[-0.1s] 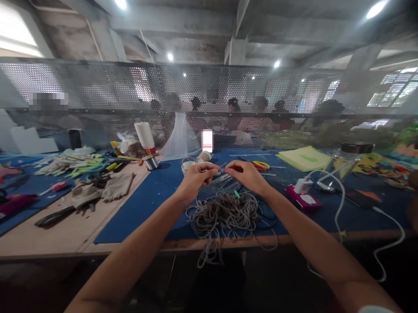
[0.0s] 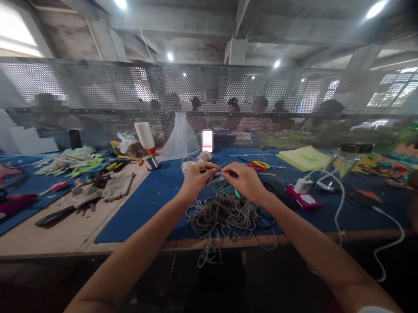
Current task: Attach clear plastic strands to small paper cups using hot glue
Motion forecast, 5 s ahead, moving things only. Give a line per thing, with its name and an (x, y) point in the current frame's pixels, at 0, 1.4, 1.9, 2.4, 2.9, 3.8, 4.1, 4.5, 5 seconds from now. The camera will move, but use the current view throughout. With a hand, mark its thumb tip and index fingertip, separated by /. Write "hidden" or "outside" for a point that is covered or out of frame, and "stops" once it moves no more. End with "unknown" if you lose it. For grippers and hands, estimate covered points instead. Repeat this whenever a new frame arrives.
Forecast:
right hand: (223, 173)/(221, 174) (225, 165)/(225, 168) (222, 172)/(222, 174) (224, 167)/(224, 168) (220, 173)/(220, 175) (221, 170)/(221, 172) (219, 174)/(217, 174) (224, 169)/(222, 169) (229, 162)/(228, 163)

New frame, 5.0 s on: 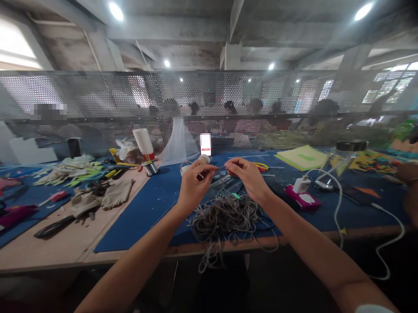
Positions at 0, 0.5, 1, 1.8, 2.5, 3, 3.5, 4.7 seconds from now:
left hand: (214, 171)/(219, 168) (217, 172)/(218, 170) (216, 170)/(216, 169) (225, 173)/(225, 169) (224, 174)/(223, 170) (216, 172)/(216, 167) (216, 172)/(217, 168) (222, 175)/(222, 175)
right hand: (227, 164)/(225, 166) (228, 164)/(226, 166) (217, 178)/(216, 178) (225, 167)/(223, 166) (223, 170)/(222, 169) (218, 178)/(216, 180) (219, 178)/(217, 179) (229, 164)/(225, 164)

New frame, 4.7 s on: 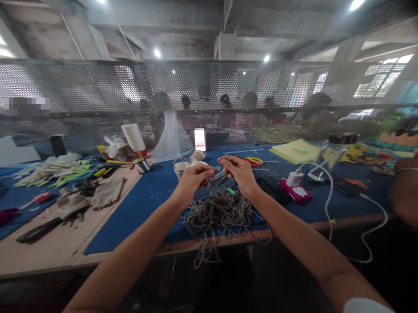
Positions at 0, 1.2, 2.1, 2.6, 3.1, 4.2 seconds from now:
thin clear strand wrapped with grey cord: (217, 170) (211, 157) (214, 158) stops
blue hot glue gun: (248, 175) (248, 175) (248, 175) (246, 171) (247, 146) (249, 149)
left hand: (216, 171)/(215, 171) (208, 166)/(210, 166) (211, 168)/(212, 168) (211, 169)/(212, 168) (209, 167)/(211, 168) (212, 166)/(210, 169)
right hand: (222, 160)/(219, 160) (210, 178)/(210, 185) (252, 169)/(254, 172) (247, 175)/(254, 178) (254, 154)/(253, 157) (246, 158)/(243, 159)

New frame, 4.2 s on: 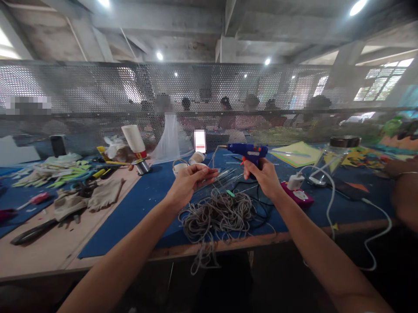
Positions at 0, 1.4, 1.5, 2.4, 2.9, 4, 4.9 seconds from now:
blue hot glue gun: (248, 152) (242, 164) (242, 164) (239, 165) (237, 166) stops
right hand: (246, 161)/(243, 162) (234, 172)/(236, 170) (234, 172)/(235, 170) (232, 173)/(237, 174) (232, 175)/(236, 174) stops

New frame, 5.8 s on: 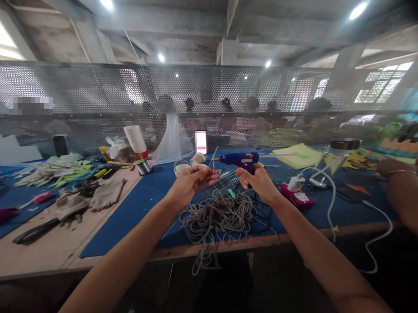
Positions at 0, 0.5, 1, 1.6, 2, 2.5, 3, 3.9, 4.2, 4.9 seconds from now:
thin clear strand wrapped with grey cord: (213, 158) (213, 158) (214, 159) (214, 159) (214, 158) (214, 159) (215, 159) (216, 161) (216, 168) (220, 173)
blue hot glue gun: (242, 160) (247, 157) (245, 164) (244, 171) (252, 175) (252, 175) (252, 175) (252, 175) (252, 175) hidden
right hand: (237, 169)/(239, 175) (246, 159)/(243, 165) unknown

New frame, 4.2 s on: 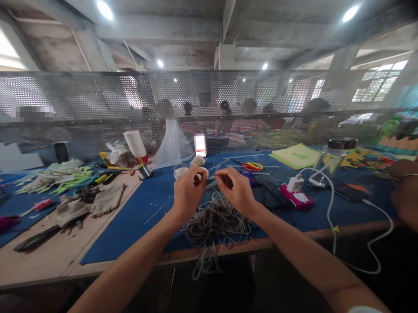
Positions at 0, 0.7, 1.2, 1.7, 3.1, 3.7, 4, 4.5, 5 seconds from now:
thin clear strand wrapped with grey cord: (215, 171) (218, 176) (214, 176) (213, 175) (214, 176) (211, 177) stops
right hand: (217, 179)/(215, 177) (227, 167)/(226, 169) (221, 176)/(218, 176) (223, 172)/(219, 172) (222, 169)/(222, 170) (219, 181)/(216, 181) (220, 177)/(221, 178) (219, 177)/(219, 177) (221, 181)/(220, 181)

